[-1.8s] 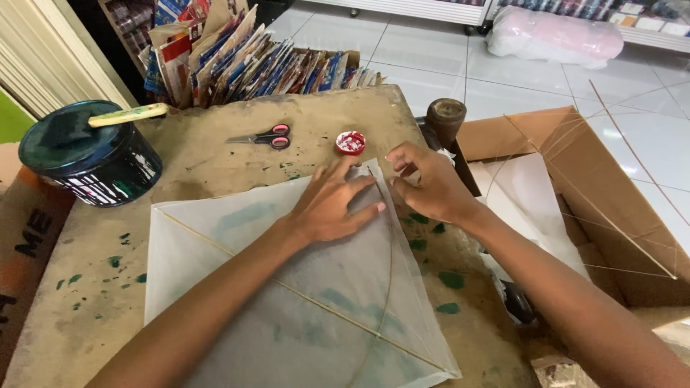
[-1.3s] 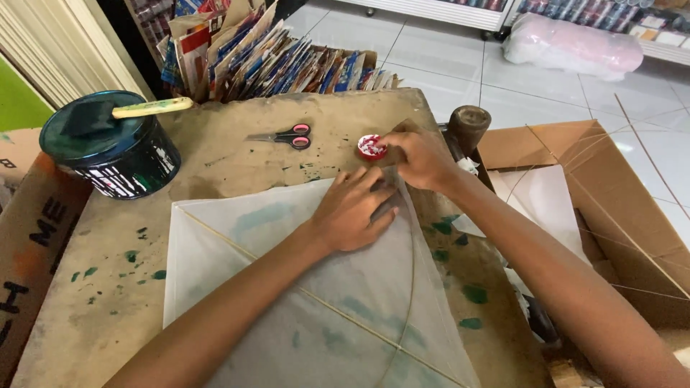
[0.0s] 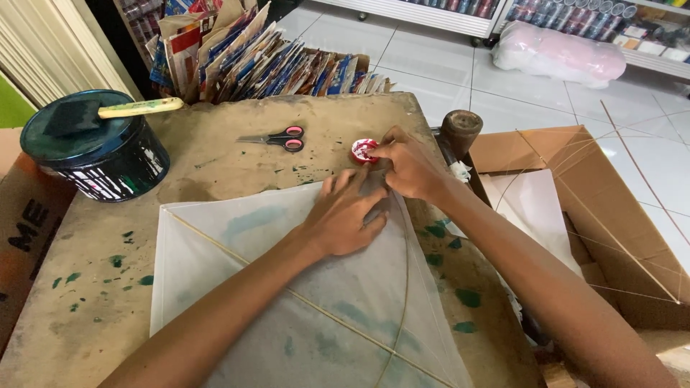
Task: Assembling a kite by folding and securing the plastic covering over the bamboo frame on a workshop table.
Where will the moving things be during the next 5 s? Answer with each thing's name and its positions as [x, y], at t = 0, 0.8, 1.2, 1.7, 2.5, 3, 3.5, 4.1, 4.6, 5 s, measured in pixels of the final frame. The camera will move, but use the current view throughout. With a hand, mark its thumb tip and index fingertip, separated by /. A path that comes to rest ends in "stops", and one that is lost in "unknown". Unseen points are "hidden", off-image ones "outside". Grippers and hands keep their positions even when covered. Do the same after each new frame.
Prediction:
right hand: [390, 169]/[367, 156] [389, 168]/[367, 152] [385, 164]/[366, 150] [390, 167]/[366, 145] [390, 163]/[368, 147] [386, 167]/[363, 153] [393, 165]/[365, 143] stops

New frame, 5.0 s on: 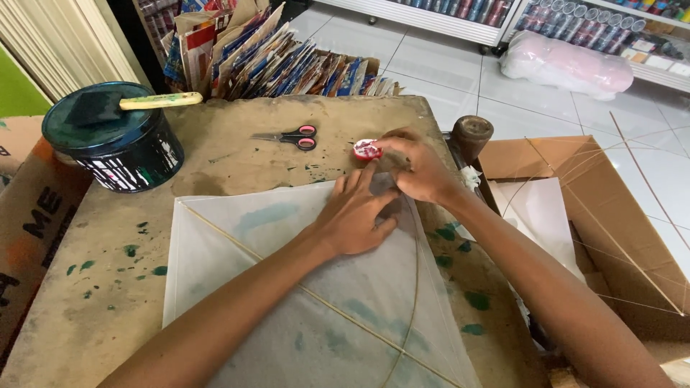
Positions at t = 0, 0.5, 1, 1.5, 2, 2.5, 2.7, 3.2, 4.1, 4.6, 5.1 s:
right hand: [398, 170]/[373, 141] [420, 179]/[402, 166] [417, 185]/[402, 170] [413, 182]/[399, 171] [417, 187]/[399, 177] [426, 199]/[401, 185] [424, 197]/[402, 186] [440, 217]/[412, 195] [420, 207]/[403, 192] [423, 212]/[406, 198] [442, 226]/[417, 208]

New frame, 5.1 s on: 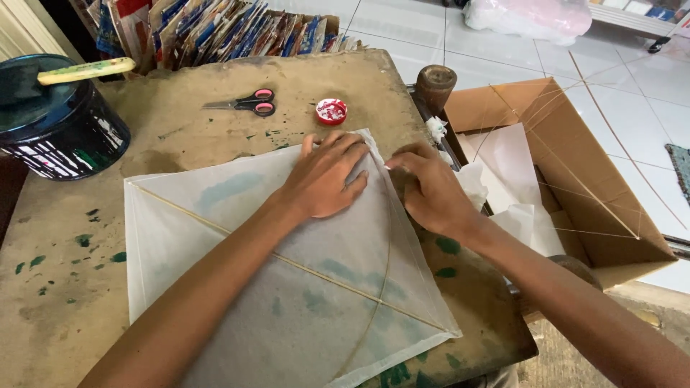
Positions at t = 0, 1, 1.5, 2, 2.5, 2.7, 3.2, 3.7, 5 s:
left hand: [366, 173]/[367, 151] [364, 175]/[368, 159] [365, 173]/[368, 157] [364, 175]/[367, 159] [364, 173]/[368, 157] [365, 173]/[368, 157] [363, 171]/[361, 154] [336, 156]/[328, 151] [339, 162]/[331, 152]
right hand: [411, 179]/[385, 164] [401, 190]/[383, 174] [406, 195]/[385, 180] [412, 202]/[388, 189] [417, 209]/[401, 207] [428, 205]/[411, 208] [403, 147]/[374, 127] [343, 128]/[338, 105] [328, 129]/[328, 104]

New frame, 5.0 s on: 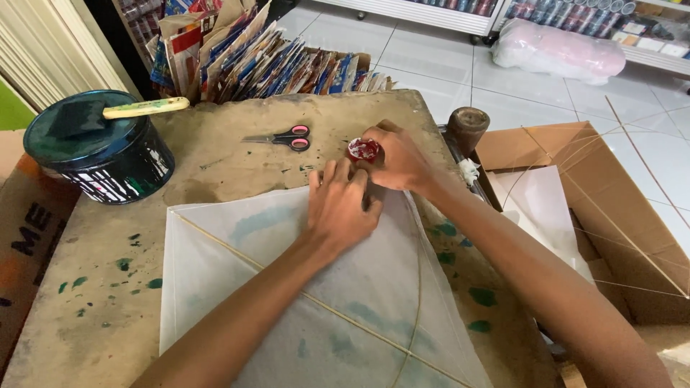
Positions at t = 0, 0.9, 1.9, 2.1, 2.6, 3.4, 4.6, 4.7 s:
left hand: [370, 201]/[362, 190] [392, 217]/[382, 207] [425, 276]/[419, 243] [426, 279]/[421, 243] [428, 286]/[419, 243] [428, 294]/[418, 241] [433, 295]/[410, 241] [433, 295]/[410, 241]
right hand: [359, 166]/[361, 143] [399, 172]/[385, 142] [459, 260]/[436, 249] [457, 263]/[432, 252] [461, 280]/[432, 266] [482, 319]/[450, 304] [389, 154]/[368, 140] [387, 149]/[365, 138]

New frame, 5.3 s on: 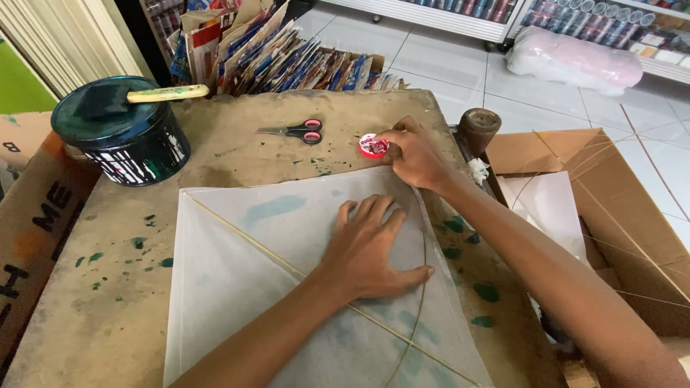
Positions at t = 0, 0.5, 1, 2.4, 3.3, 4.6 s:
left hand: [431, 269]/[403, 218] [430, 269]/[404, 217] [430, 270]/[405, 217] [429, 270]/[421, 245] [428, 270]/[422, 245] [431, 274]/[427, 249]
right hand: [394, 149]/[372, 139] [392, 146]/[376, 139] [395, 146]/[375, 139] [503, 301]/[446, 285] [505, 314]/[448, 276] [510, 318]/[461, 286]

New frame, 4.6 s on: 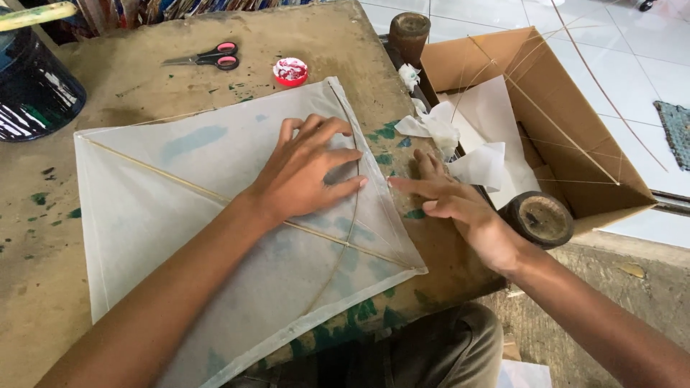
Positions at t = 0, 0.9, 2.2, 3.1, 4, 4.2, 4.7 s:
left hand: [364, 182]/[359, 160] [361, 190]/[357, 179] stops
right hand: [431, 202]/[389, 185] [414, 222]/[383, 191] [430, 265]/[391, 226] [443, 296]/[409, 267] [446, 310]/[413, 265] [452, 307]/[418, 269] [463, 298]/[434, 284]

